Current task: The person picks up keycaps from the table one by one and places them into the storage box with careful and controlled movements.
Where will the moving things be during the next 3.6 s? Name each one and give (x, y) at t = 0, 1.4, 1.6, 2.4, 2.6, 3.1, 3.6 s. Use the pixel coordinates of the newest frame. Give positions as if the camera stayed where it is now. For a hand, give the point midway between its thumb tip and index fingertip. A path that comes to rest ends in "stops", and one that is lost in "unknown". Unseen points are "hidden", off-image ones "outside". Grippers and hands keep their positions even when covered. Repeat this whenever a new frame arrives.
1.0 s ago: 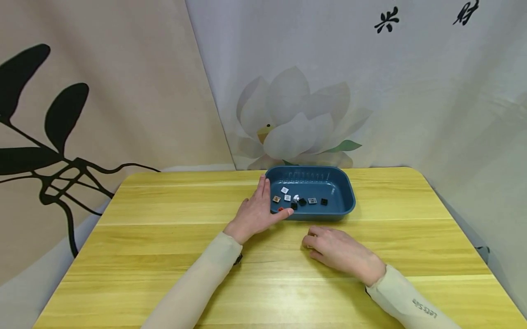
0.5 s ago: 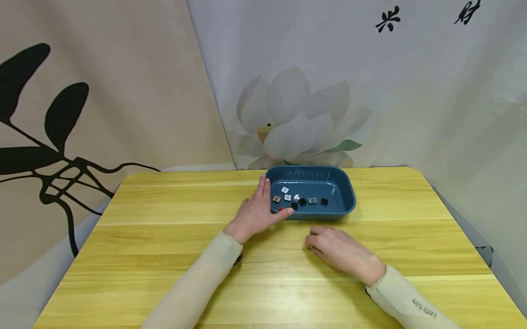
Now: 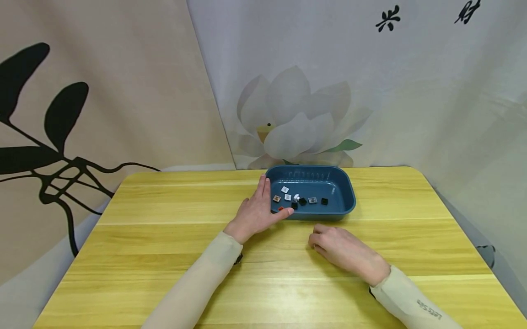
small gray keycap: hidden (314, 223) (315, 215) (310, 201) (309, 202) (308, 204) (308, 207)
right hand: (308, 248) (309, 224) (308, 217) (303, 201) stops

